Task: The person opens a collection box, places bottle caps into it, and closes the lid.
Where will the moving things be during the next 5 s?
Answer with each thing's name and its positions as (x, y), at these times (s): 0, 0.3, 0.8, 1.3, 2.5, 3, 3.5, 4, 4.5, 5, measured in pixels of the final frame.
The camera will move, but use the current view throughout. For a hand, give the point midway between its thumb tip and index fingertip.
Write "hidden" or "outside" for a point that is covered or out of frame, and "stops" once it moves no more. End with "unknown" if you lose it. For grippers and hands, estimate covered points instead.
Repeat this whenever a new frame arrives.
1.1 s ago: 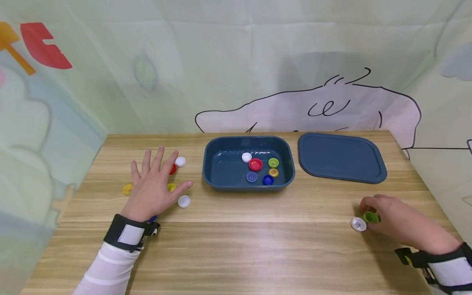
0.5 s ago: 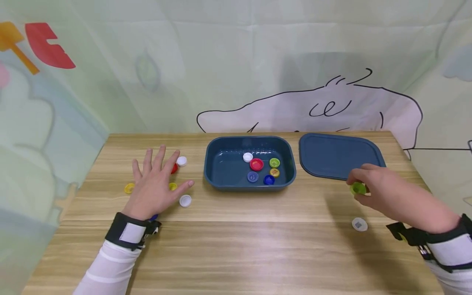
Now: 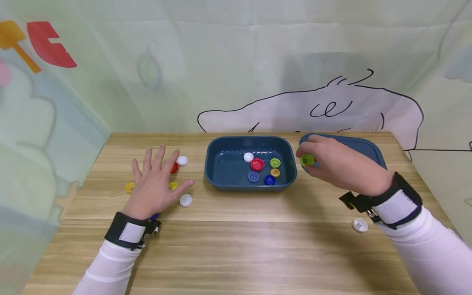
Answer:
green bottle cap: (307, 161) (280, 159) (245, 170) (243, 179) stops
white bottle cap with printed code: (360, 225) (360, 225) (360, 225) (360, 225) (360, 225) (359, 221) (350, 192) (309, 159) (275, 147) (266, 155)
right hand: (306, 167) (279, 165) (247, 174) (256, 165) (353, 216) (356, 222) (345, 196) (308, 165) (275, 152) (269, 151)

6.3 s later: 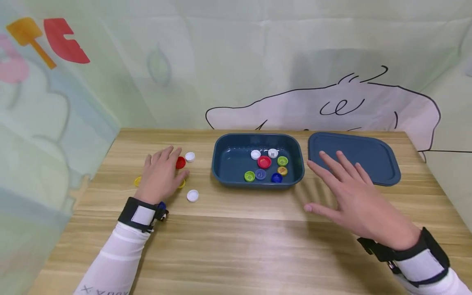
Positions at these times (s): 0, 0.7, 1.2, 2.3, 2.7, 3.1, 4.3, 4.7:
red bottle cap: (180, 162) (181, 163) (181, 164) (228, 161) (233, 171) stops
left hand: (190, 161) (189, 161) (187, 164) (236, 163) (240, 159) (214, 148) (200, 159) (198, 157)
right hand: (313, 185) (331, 203) unknown

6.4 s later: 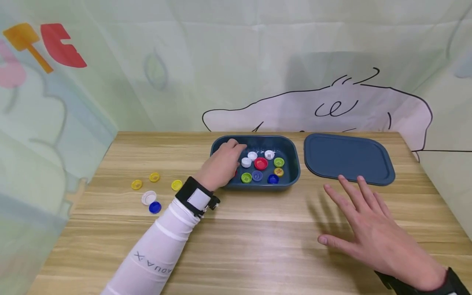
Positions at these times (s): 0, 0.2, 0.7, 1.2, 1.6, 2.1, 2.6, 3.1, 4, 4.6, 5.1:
golden yellow bottle cap: (154, 177) (154, 177) (154, 177) (154, 177) (154, 177) (154, 173) (164, 161) (205, 149) (232, 161) stops
left hand: (248, 155) (241, 151) (207, 146) (172, 158) (163, 170) (163, 174) (173, 162) (213, 151) (225, 147) (177, 154) (149, 177)

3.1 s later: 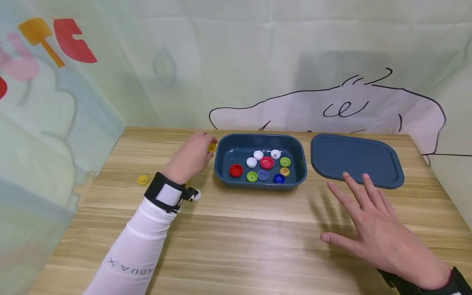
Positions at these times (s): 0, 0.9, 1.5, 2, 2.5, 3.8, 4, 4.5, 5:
golden yellow bottle cap: (212, 147) (238, 160) stops
golden yellow bottle cap: (143, 179) (143, 179) (143, 179) (143, 179) (145, 177) (229, 143) (241, 144) (247, 151) (248, 153)
left hand: (220, 149) (232, 145) (183, 152) (156, 173) (155, 178) (238, 146) (249, 146) (254, 146) (241, 139)

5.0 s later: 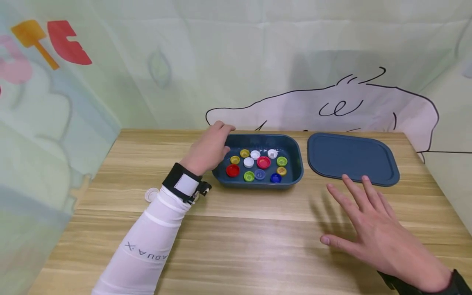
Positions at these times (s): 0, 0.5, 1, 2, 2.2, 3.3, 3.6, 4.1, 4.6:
wide off-white bottle cap: (151, 195) (151, 195) (151, 195) (153, 194) (152, 193) (227, 161) (237, 166) (237, 177) (237, 177)
left hand: (238, 139) (199, 141) (166, 160) (162, 197) (162, 195) (236, 164) (246, 169) (236, 157) (200, 158)

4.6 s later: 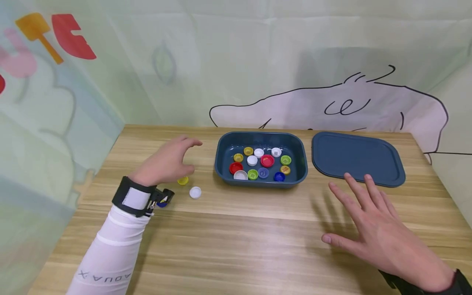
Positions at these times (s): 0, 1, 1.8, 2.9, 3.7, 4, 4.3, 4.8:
bright yellow bottle cap: (183, 179) (182, 179) (192, 159) (251, 166) stops
left hand: (203, 155) (192, 180) (202, 161) (252, 154) (214, 152) (191, 168) (176, 190) (171, 200)

